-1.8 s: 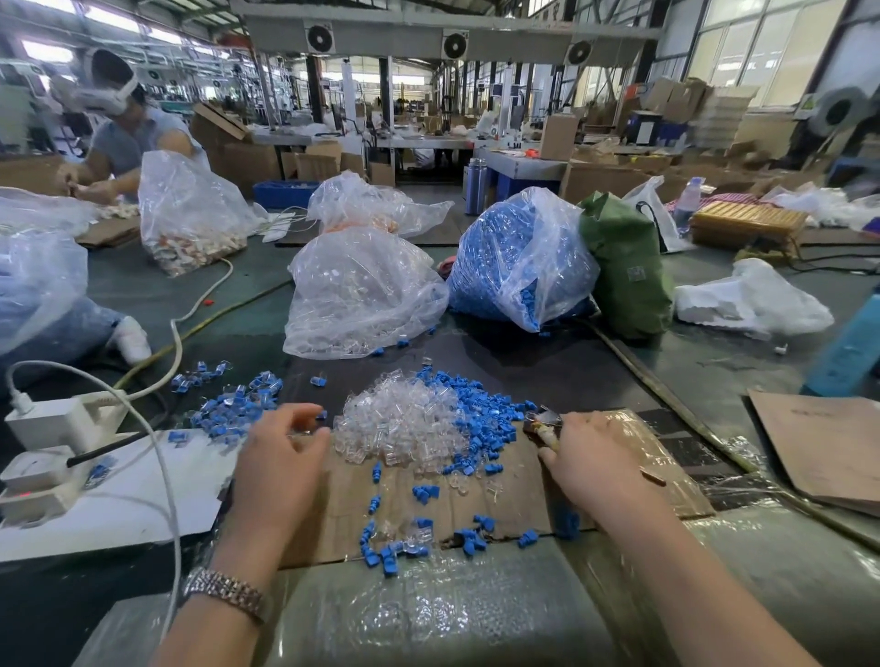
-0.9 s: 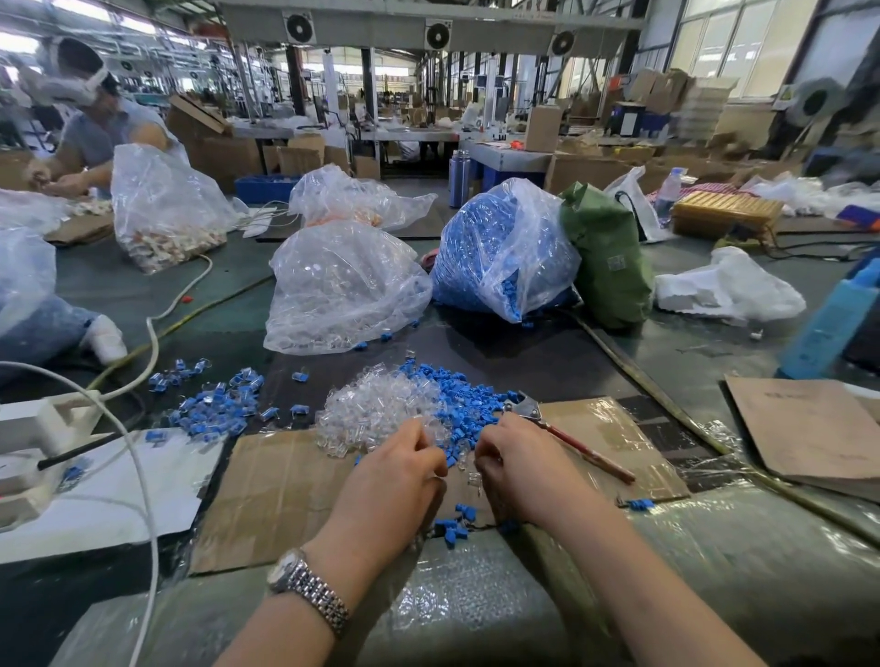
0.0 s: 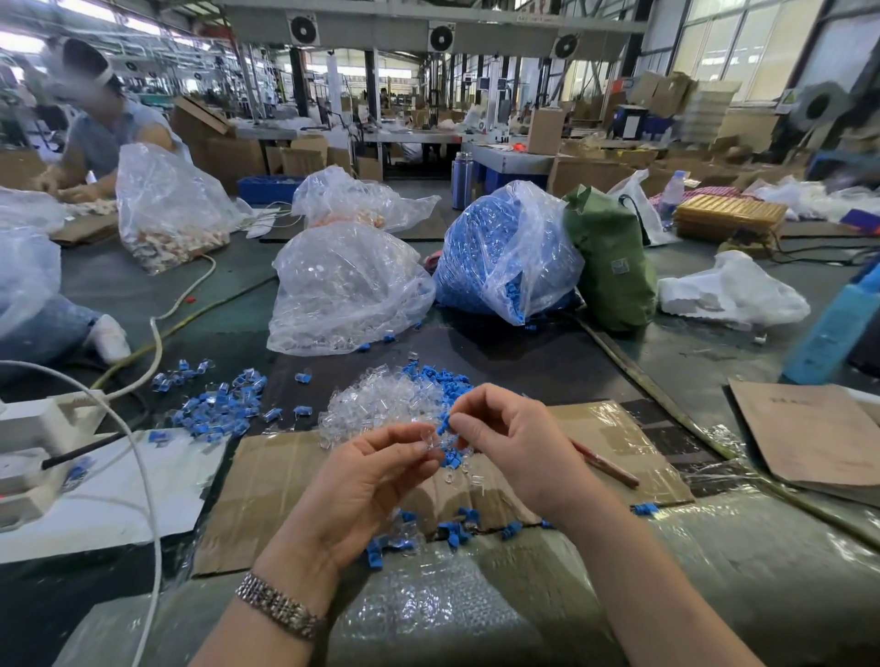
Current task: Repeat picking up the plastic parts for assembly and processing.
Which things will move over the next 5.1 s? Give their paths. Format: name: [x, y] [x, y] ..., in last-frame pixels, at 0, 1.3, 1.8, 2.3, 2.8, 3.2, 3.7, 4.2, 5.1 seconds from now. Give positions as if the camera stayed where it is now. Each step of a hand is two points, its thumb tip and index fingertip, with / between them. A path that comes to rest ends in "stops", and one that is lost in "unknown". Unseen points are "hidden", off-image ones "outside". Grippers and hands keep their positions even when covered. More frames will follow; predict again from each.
pliers with red and taped handles: [584, 452] [533, 437] [473, 440] [437, 462] [445, 447] [539, 430] [528, 423] stops
small blue plastic part: [444, 424] [412, 435] [390, 414] [397, 419] [382, 418] hidden hidden hidden hidden
small blue plastic part: hidden hidden hidden hidden hidden hidden hidden [498, 484] [433, 449]
left hand: [424, 453]/[432, 435] [404, 455]/[414, 438] [385, 437]/[389, 416] [396, 437]/[393, 421] [384, 434]/[385, 420] [351, 427]/[356, 412] [490, 485]/[506, 462] [464, 462]/[469, 450] [426, 465]/[433, 447]
right hand: [451, 421]/[451, 423] [532, 456]/[569, 445] [462, 461]/[465, 486] [422, 481]/[434, 510] [428, 468]/[456, 499] [525, 446]/[556, 450] [511, 521]/[516, 507] [502, 493]/[509, 487] [438, 444]/[435, 441]

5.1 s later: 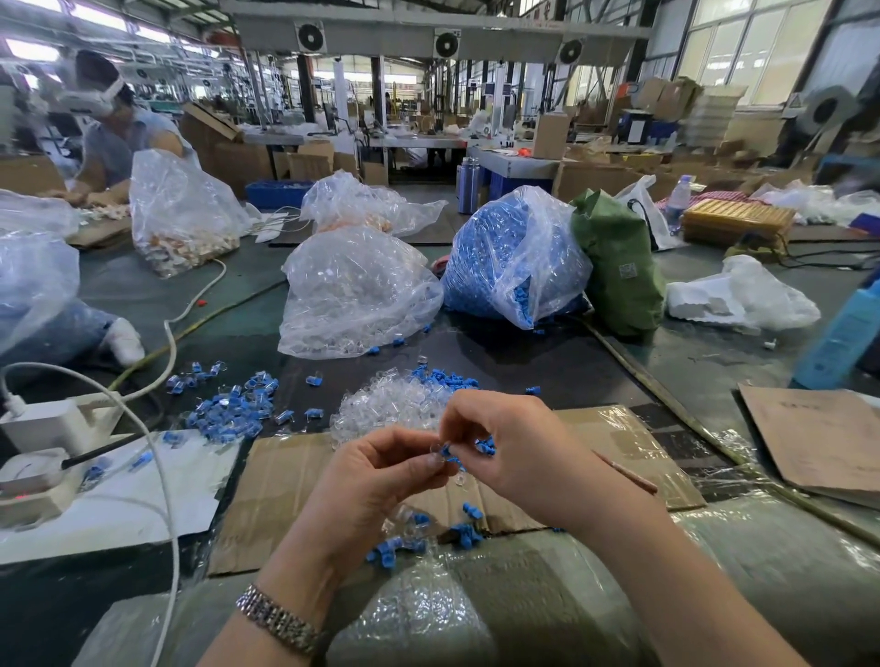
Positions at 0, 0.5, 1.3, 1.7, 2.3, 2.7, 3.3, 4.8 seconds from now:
pliers with red and taped handles: [615, 468] [615, 468] [491, 433] [428, 453] [422, 457] [508, 434] [588, 455] [588, 455]
small blue plastic part: [445, 451] [442, 452] [397, 413] [391, 418] [399, 432] hidden hidden hidden
left hand: [438, 467]/[445, 449] [436, 467]/[439, 450] [393, 436]/[392, 417] [385, 441]/[383, 420] [398, 446]/[395, 426] [300, 420]/[299, 407] [406, 461]/[409, 460] [437, 462]/[448, 444]
right hand: [450, 447]/[448, 443] [447, 453]/[444, 446] [480, 459]/[486, 482] [423, 479]/[439, 505] [415, 471]/[442, 509] [504, 452]/[524, 460] [460, 481]/[480, 479] [453, 443]/[447, 443]

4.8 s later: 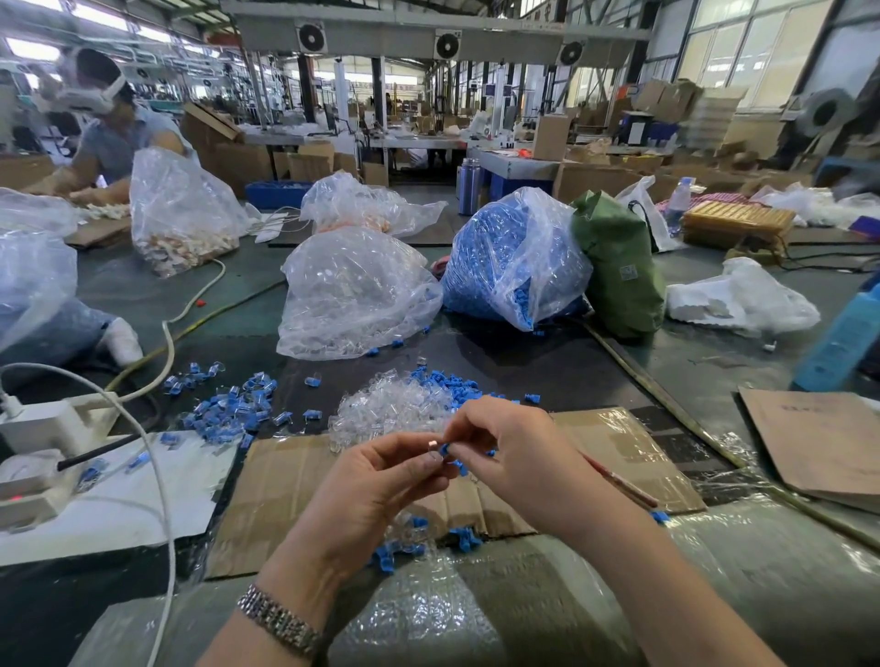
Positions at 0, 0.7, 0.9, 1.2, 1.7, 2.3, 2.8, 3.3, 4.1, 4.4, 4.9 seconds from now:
pliers with red and taped handles: [605, 472] [538, 447] [542, 434] [463, 454] [436, 457] [531, 428] [563, 447] stops
small blue plastic part: [444, 450] [420, 443] [409, 434] [396, 421] [404, 430] hidden hidden hidden hidden hidden hidden
left hand: [436, 466]/[447, 447] [409, 461]/[421, 443] [401, 454]/[411, 436] [391, 439]/[399, 419] [401, 443]/[403, 425] [296, 412]/[291, 390] [410, 451]/[415, 447] [435, 462]/[431, 460] [411, 456]/[414, 442] [412, 459]/[413, 442] [405, 448]/[418, 438]
right hand: [452, 446]/[446, 446] [531, 468]/[564, 455] [547, 454]/[563, 463] [461, 483]/[467, 498] [421, 477]/[439, 503] [518, 439]/[545, 447] [467, 451]/[477, 444] [446, 460]/[454, 449] [463, 483]/[467, 477] [458, 449]/[460, 445] [438, 433]/[428, 424]

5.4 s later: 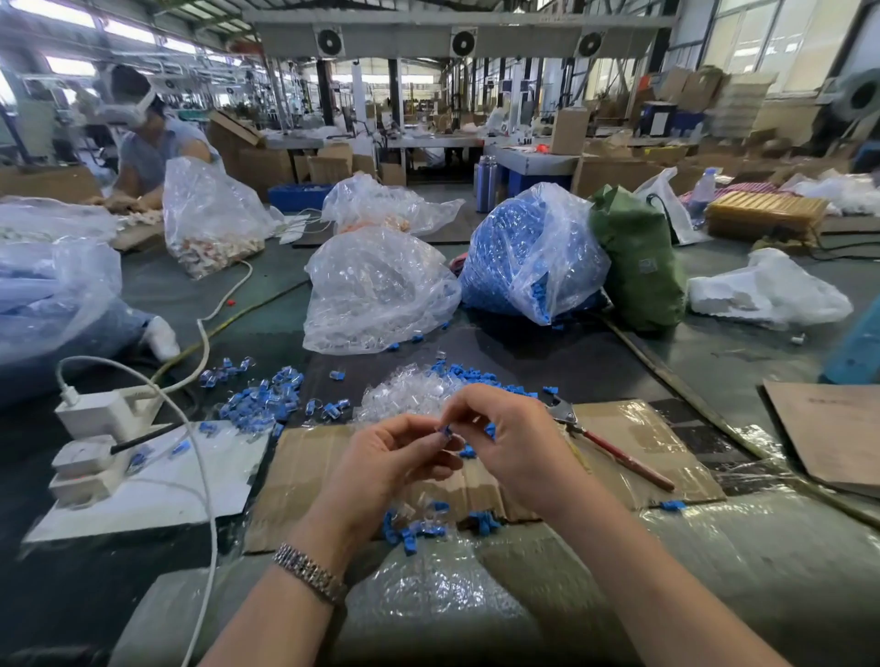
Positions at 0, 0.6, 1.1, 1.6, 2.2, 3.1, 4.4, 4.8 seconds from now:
pliers with red and taped handles: [580, 435] [551, 413] [557, 401] [471, 441] [468, 445] [640, 468] stops
small blue plastic part: [448, 432] [444, 431] [432, 420] [433, 417] [434, 422] hidden hidden hidden
small blue plastic part: hidden hidden hidden hidden hidden hidden [496, 410] [463, 419]
small clear plastic part: hidden hidden hidden hidden hidden hidden [477, 428] [452, 418]
left hand: [445, 443]/[454, 431] [437, 444]/[446, 429] [427, 434]/[436, 421] [432, 421]/[433, 408] [434, 434]/[437, 422] [445, 444]/[445, 443] [470, 434]/[466, 420] [455, 442]/[455, 425]
right hand: [453, 429]/[445, 426] [525, 420]/[561, 403] [554, 423]/[572, 438] [454, 467]/[466, 485] [444, 462]/[467, 498] [501, 425]/[528, 418] [503, 407]/[497, 408] [470, 414]/[469, 419]

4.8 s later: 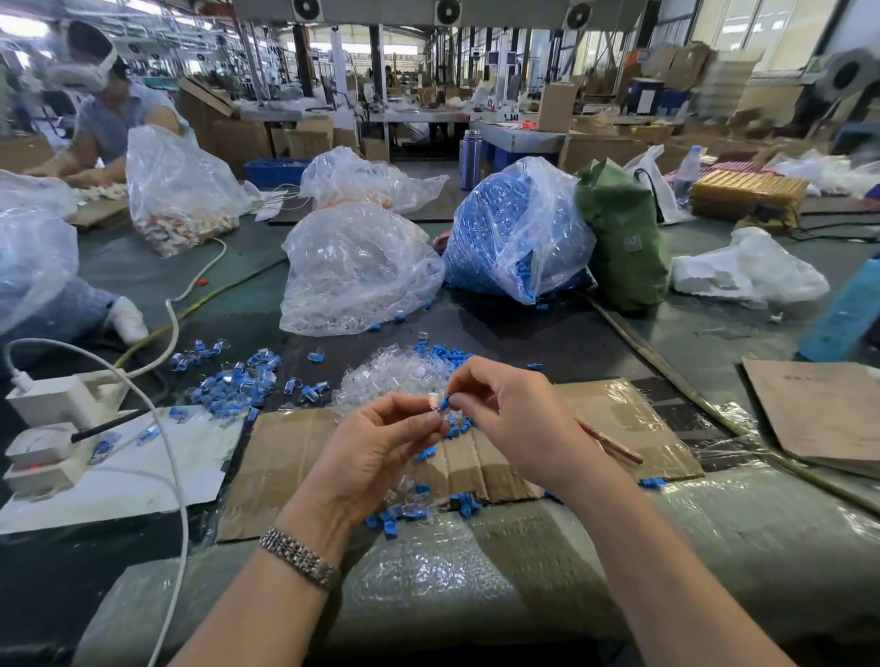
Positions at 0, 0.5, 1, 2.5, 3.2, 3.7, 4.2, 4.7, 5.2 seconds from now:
pliers with red and taped handles: [595, 435] [595, 435] [530, 407] [449, 413] [529, 406] [549, 421] stops
small blue plastic part: [444, 403] [433, 416] [427, 410] [377, 393] hidden hidden hidden hidden hidden
left hand: [436, 427]/[436, 409] [428, 433]/[437, 411] [418, 425]/[423, 406] [383, 401]/[383, 392] [415, 445]/[409, 440] [404, 425]/[402, 421] [379, 419]/[387, 407] [373, 419]/[383, 406] [391, 424]/[408, 405]
right hand: [452, 398]/[450, 403] [443, 411]/[436, 411] [525, 422]/[568, 408] [430, 429]/[461, 454] [523, 420]/[565, 406] [440, 437]/[445, 437] [427, 429]/[434, 440] [410, 437]/[408, 435] [413, 400]/[401, 405]

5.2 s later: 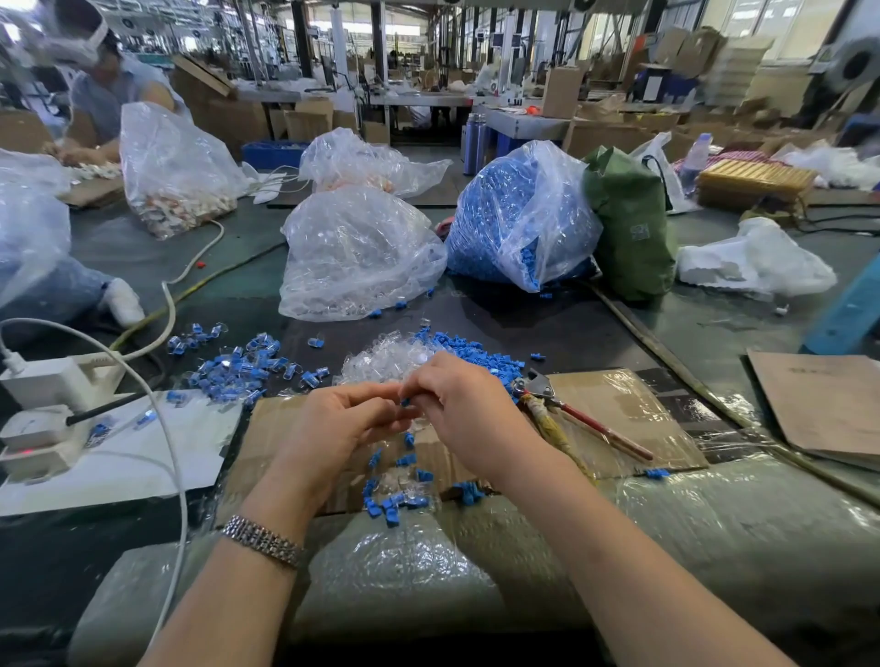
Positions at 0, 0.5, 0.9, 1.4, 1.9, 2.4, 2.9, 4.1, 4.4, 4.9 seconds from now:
pliers with red and taped handles: [553, 411] [553, 411] [553, 411] [545, 404] [511, 385] [460, 409] [464, 407] [558, 415] stops
small blue plastic part: [406, 400] [418, 402] [429, 404] [429, 397] [414, 372] [415, 380] [401, 373] hidden hidden hidden
left hand: [394, 411]/[412, 392] [415, 418]/[426, 404] [423, 419]/[435, 406] [424, 409]/[429, 395] [407, 393]/[415, 377] [408, 399]/[414, 381] [401, 391]/[402, 379] [402, 437]/[403, 431] [394, 424]/[396, 394] [395, 417]/[405, 400]
right hand: [417, 387]/[404, 392] [427, 398]/[420, 392] [441, 400]/[442, 398] [530, 423]/[576, 408] [507, 409]/[516, 423] [444, 434]/[453, 450] [440, 424]/[469, 447] [420, 434]/[428, 437] [426, 438]/[422, 436] [438, 409]/[431, 402]

